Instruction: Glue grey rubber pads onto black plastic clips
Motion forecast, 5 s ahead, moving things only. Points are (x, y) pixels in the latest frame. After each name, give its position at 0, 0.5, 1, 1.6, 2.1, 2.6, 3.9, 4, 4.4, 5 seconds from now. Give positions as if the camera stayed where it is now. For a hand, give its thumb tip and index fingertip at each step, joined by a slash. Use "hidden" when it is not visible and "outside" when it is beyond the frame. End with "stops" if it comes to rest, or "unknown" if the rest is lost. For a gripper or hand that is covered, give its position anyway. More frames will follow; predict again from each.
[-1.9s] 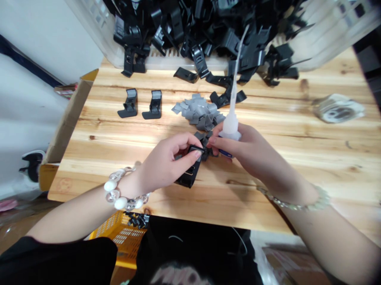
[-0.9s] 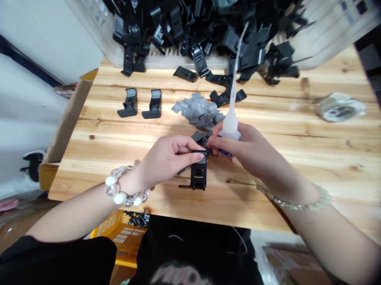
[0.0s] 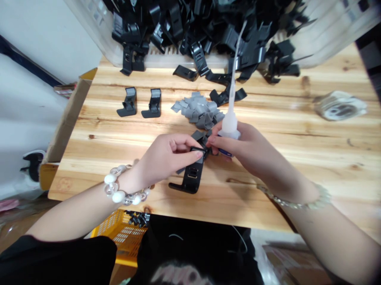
white glue bottle with long nozzle: (229, 130) (232, 128) (230, 117) (233, 117) (235, 117) (254, 102) (297, 90) (293, 91) (288, 93) (290, 94)
black plastic clip: (192, 173) (187, 167) (185, 153) (185, 151) (180, 146) (179, 147) (181, 146) stops
left hand: (204, 155)/(204, 154) (202, 149)/(200, 148) (194, 135)/(194, 131) (192, 134)/(192, 130) (191, 127)/(189, 129) (191, 129)/(189, 131) (188, 132)/(189, 131) (188, 133)/(189, 131) (190, 133)/(191, 132) (191, 133)/(191, 132)
right hand: (206, 139)/(212, 139) (210, 137)/(214, 132) (223, 121)/(220, 126) (223, 120)/(227, 122) (228, 117)/(232, 117) (246, 107)/(247, 106) (274, 102)/(287, 99) (271, 103)/(286, 101) (266, 105)/(279, 103) (267, 105)/(282, 105)

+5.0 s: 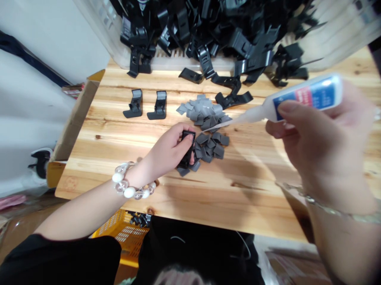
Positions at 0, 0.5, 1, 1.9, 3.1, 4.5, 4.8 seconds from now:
white glue bottle with long nozzle: (299, 100) (305, 99) (307, 99) (310, 97) hidden (292, 95) (291, 97)
black plastic clip: (188, 149) (188, 149) (188, 149) (187, 149) (187, 150) (126, 226) (94, 236)
left hand: (196, 136)/(196, 135) (197, 136)/(198, 136) (196, 136)/(198, 135) (194, 136)/(197, 136) (195, 136)/(196, 137) (150, 196)/(145, 185) (112, 207)/(110, 200)
right hand: (275, 110)/(291, 111) (279, 107)/(291, 112) (278, 110)/(296, 110) (286, 109)/(300, 109) unknown

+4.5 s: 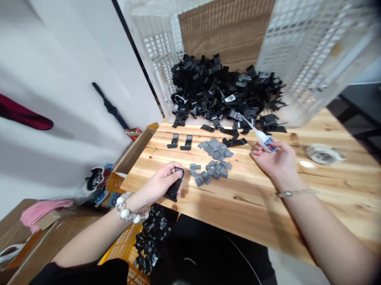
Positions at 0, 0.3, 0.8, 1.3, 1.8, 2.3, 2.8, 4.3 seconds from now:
black plastic clip: (175, 184) (158, 191) (156, 188) hidden hidden hidden hidden (156, 152)
left hand: (188, 170)/(183, 172) (170, 177)/(166, 178) (159, 180)/(162, 180) (162, 179)/(165, 181) (170, 179)/(177, 175) (177, 183)/(178, 176) (172, 178)/(175, 174) (162, 145)/(159, 147)

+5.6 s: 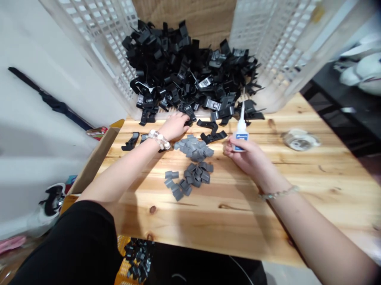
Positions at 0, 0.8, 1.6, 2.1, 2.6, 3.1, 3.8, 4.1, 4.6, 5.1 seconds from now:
white glue bottle with long nozzle: (240, 137) (224, 147) (216, 159) (212, 163) (214, 162) (210, 166) (239, 137) (252, 138) (252, 146) (252, 147)
black plastic clip: (188, 122) (192, 172) (185, 177) (186, 172) (189, 169) (191, 168) (181, 167) (183, 168) (183, 170) (185, 171)
grey rubber pad: hidden hidden (195, 170) (195, 174) (193, 173) (192, 173) (182, 163) (183, 166) (184, 167) (186, 170)
left hand: (189, 127)/(190, 121) (194, 179)/(200, 172) (188, 164)/(191, 168) (193, 172)/(191, 167) (189, 174)/(196, 169) (194, 176)/(203, 170) (183, 163)/(186, 173) (183, 167)/(186, 175) (184, 168)/(187, 175) (185, 171)/(189, 178)
right hand: (228, 141)/(230, 140) (211, 151)/(215, 151) (197, 171)/(201, 168) (194, 174)/(197, 170) (194, 173)/(198, 170) (190, 175)/(196, 172) (234, 136)/(240, 142) (245, 136)/(256, 143) (242, 143)/(241, 142) (242, 144)/(240, 142)

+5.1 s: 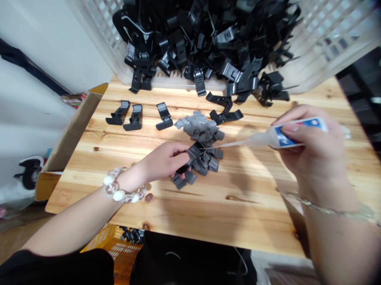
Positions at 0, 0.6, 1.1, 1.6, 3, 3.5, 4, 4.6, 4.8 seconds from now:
white glue bottle with long nozzle: (296, 133) (294, 134) (294, 134) (295, 135) (295, 136) (288, 138) stops
right hand: (279, 128)/(278, 125) (274, 129)/(279, 126) (274, 130)/(279, 125) (275, 130)/(279, 127) (275, 133)/(278, 128) (269, 134)/(274, 130) stops

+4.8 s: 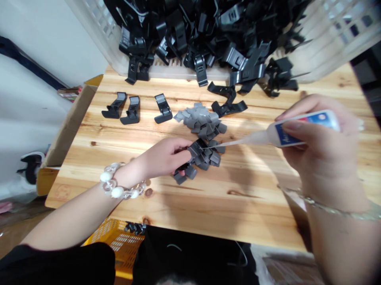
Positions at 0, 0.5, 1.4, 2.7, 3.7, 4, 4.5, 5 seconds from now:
white glue bottle with long nozzle: (302, 129) (304, 128) (253, 131) (241, 141) (234, 145) (231, 148) stops
black plastic clip: (193, 153) (193, 152) (198, 152) (202, 161) (201, 162) stops
grey rubber pad: (193, 151) (194, 150) (198, 150) (211, 147) (208, 149) (206, 149) (206, 149) (204, 154)
left hand: (191, 156)/(198, 162) (192, 155)/(199, 161) (202, 150)/(208, 146) (206, 159)/(207, 165) (206, 159)/(208, 165) (206, 161)/(206, 165) stops
right hand: (280, 126)/(283, 121) (283, 124)/(284, 120) (233, 144)/(237, 132) (216, 145)/(221, 147) (212, 148)/(218, 149) (215, 151)/(215, 149) (213, 150)/(215, 149) (210, 154)/(216, 151)

